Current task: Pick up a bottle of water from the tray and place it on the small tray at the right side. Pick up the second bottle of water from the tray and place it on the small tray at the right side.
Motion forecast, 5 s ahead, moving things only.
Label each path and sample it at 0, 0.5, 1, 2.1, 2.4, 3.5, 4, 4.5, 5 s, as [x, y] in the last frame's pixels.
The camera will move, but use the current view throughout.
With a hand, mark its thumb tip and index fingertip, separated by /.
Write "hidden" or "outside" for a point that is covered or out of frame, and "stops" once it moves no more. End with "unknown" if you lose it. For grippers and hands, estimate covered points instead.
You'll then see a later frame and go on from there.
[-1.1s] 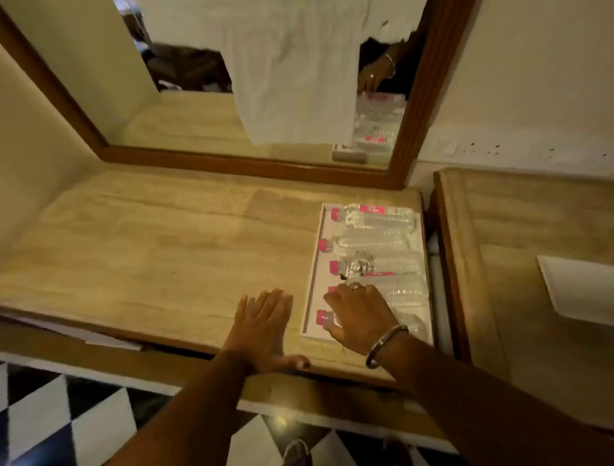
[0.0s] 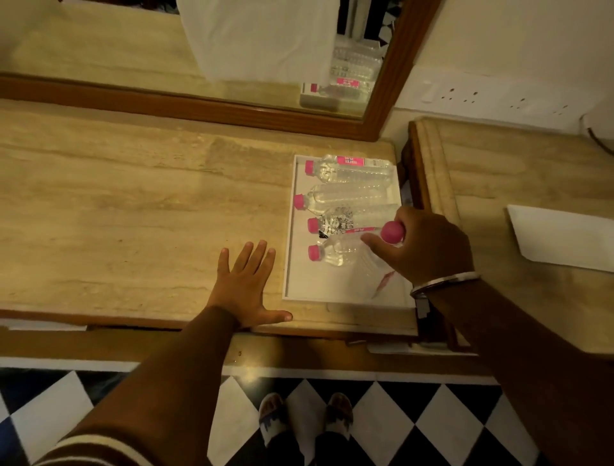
clear water bottle with pink cap: [381, 267] [435, 242] [607, 214] [579, 222] [583, 224] stops
clear water bottle with pink cap: [350, 252] [350, 252] [350, 252] [350, 252] [350, 252] [363, 247] [382, 232] [393, 239] outside
left hand: [292, 313]/[270, 250] [344, 305]/[308, 217] [580, 307]/[517, 226] [566, 312]/[504, 240] [489, 292]/[446, 220] [289, 309]/[265, 249] [289, 307]/[264, 246] [311, 303]/[277, 229] [525, 310]/[474, 220]
right hand: [363, 236]/[398, 231] [482, 200]/[520, 224] outside outside outside [314, 247]/[318, 238] [378, 196]/[399, 192] [400, 200]/[425, 203] outside

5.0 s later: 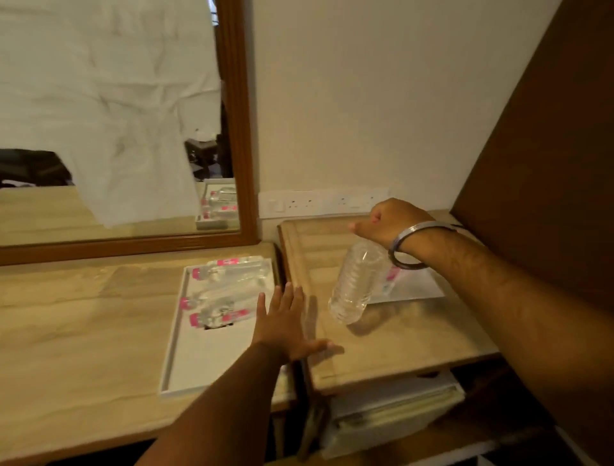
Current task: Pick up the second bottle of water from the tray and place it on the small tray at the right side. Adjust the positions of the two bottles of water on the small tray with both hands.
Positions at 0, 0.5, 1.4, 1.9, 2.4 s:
clear water bottle with pink cap: [391, 271] [391, 271] [391, 271] [382, 267] [369, 270]
clear water bottle with pink cap: [357, 279] [460, 268] [427, 260] [420, 266] [409, 263]
left hand: [334, 340]/[297, 283] [400, 325]/[343, 292] [393, 325]/[337, 295] [402, 285]/[375, 260] [381, 295]/[371, 273]
right hand: [348, 225]/[375, 233] [458, 244]/[460, 239] [441, 237]/[421, 232] [426, 292]/[418, 264] [412, 286]/[406, 262]

